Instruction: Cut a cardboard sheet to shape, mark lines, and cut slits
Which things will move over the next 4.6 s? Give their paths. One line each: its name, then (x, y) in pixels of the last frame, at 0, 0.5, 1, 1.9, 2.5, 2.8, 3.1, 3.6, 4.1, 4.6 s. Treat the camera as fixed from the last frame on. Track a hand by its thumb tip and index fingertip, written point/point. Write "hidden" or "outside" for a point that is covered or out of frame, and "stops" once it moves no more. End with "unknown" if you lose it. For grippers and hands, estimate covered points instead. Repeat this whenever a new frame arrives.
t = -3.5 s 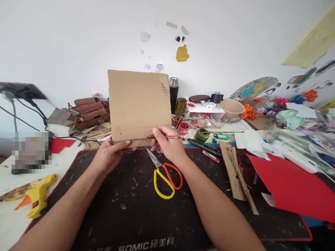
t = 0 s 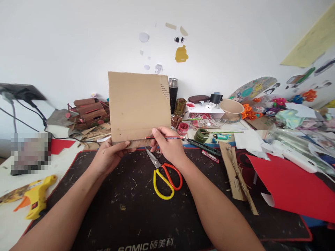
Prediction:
brown cardboard sheet: (140, 109) (140, 109) (140, 109) (113, 100) (128, 101) (129, 101) (129, 101) (133, 107) (77, 93) (90, 133)
clear plastic ruler: (140, 144) (140, 144) (140, 144) (130, 128) (137, 134) (137, 134) (137, 134) (137, 133) (102, 122) (97, 159)
red pencil: (165, 137) (165, 138) (165, 138) (180, 133) (180, 132) (178, 131) (179, 132) (177, 130) (170, 134) (151, 167)
yellow and red scissors: (163, 174) (163, 174) (163, 174) (163, 174) (163, 174) (163, 174) (163, 174) (163, 174) (163, 174) (164, 183)
left hand: (132, 142)/(130, 128) (133, 143)/(130, 129) (133, 141)/(129, 127) (117, 132)/(108, 120) (122, 136)/(120, 121) (123, 136)/(121, 123) (122, 136)/(121, 124) (116, 131)/(121, 123) (81, 124)/(74, 119) (77, 161)/(74, 152)
right hand: (151, 128)/(151, 137) (151, 129)/(151, 138) (150, 128)/(151, 138) (165, 118)/(162, 127) (165, 119)/(164, 128) (160, 122)/(162, 127) (161, 121)/(162, 129) (162, 121)/(163, 129) (154, 128)/(155, 137) (137, 169)/(141, 163)

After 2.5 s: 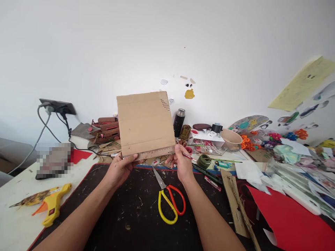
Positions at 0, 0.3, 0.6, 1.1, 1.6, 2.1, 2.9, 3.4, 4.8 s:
brown cardboard sheet: (146, 125) (147, 125) (146, 125) (149, 130) (113, 117) (112, 148) (140, 160) (142, 166) (142, 164)
clear plastic ruler: (150, 153) (150, 153) (150, 153) (150, 152) (126, 141) (116, 172) (141, 185) stops
red pencil: (186, 155) (185, 155) (185, 155) (184, 154) (177, 157) (156, 188) (189, 175) (175, 170) (168, 177)
yellow and red scissors: (167, 195) (167, 195) (167, 195) (167, 195) (167, 195) (167, 206) (198, 188) stops
left hand: (139, 154)/(136, 140) (140, 154)/(137, 142) (139, 153)/(137, 143) (135, 149)/(137, 142) (113, 141)/(106, 136) (104, 171)/(98, 164) (127, 179)/(129, 169) (119, 190)/(116, 172) (129, 214)/(136, 193)
right hand: (175, 143)/(172, 150) (171, 145)/(170, 149) (172, 145)/(171, 150) (172, 144)/(171, 151) (165, 149)/(164, 157) (142, 187)/(146, 182) (176, 164)/(176, 170) (161, 158)/(161, 163) (153, 169)/(153, 173)

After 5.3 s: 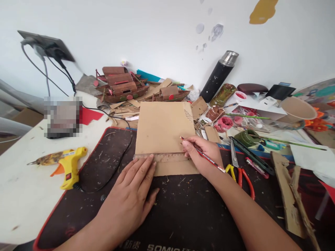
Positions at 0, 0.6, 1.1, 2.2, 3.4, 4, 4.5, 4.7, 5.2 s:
red pencil: (202, 153) (203, 153) (203, 153) (205, 153) (197, 148) (193, 153) (196, 150) stops
right hand: (182, 142)/(180, 144) (183, 141)/(181, 143) (183, 141)/(181, 143) (184, 140)/(182, 143) (176, 135)/(171, 143) (172, 145)/(170, 145) (179, 141)/(173, 152) stops

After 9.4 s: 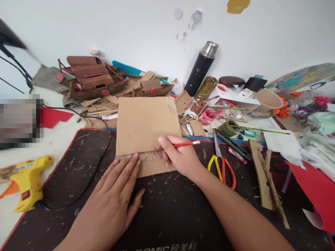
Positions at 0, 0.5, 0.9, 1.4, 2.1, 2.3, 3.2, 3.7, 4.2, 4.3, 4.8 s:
clear plastic ruler: (147, 156) (147, 156) (146, 156) (147, 156) (147, 156) (147, 156) (147, 156) (146, 156) (149, 152) (149, 150) (148, 145)
red pencil: (176, 146) (175, 146) (176, 146) (176, 146) (176, 147) (175, 147) (181, 145) (186, 144) (186, 146) stops
left hand: (142, 188)/(144, 159) (142, 188)/(144, 159) (142, 188)/(144, 159) (142, 188)/(145, 159) (142, 189)/(143, 159) (142, 189)/(144, 159) (142, 188)/(144, 159) (143, 188)/(144, 159) (147, 186)/(145, 155) (147, 183)/(145, 152) (145, 176)/(143, 147)
right hand: (158, 137)/(160, 152) (158, 137)/(159, 153) (157, 137)/(160, 153) (157, 138)/(159, 153) (157, 139)/(159, 154) (157, 138)/(159, 154) (163, 134)/(161, 149) (169, 132)/(166, 147) (169, 135)/(166, 150) (168, 136)/(166, 151) (166, 137)/(163, 152)

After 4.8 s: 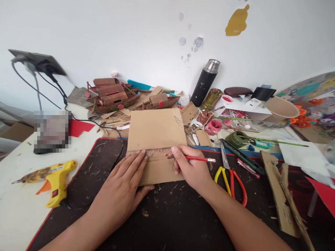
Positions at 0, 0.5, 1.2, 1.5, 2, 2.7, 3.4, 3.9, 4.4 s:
red pencil: (191, 158) (189, 158) (188, 159) (188, 157) (188, 157) (190, 153) (189, 151) stops
right hand: (172, 147)/(169, 160) (171, 148)/(167, 160) (170, 148)/(167, 160) (171, 147)/(168, 160) (170, 147)/(169, 161) (172, 142)/(169, 156) (172, 139)/(170, 152) stops

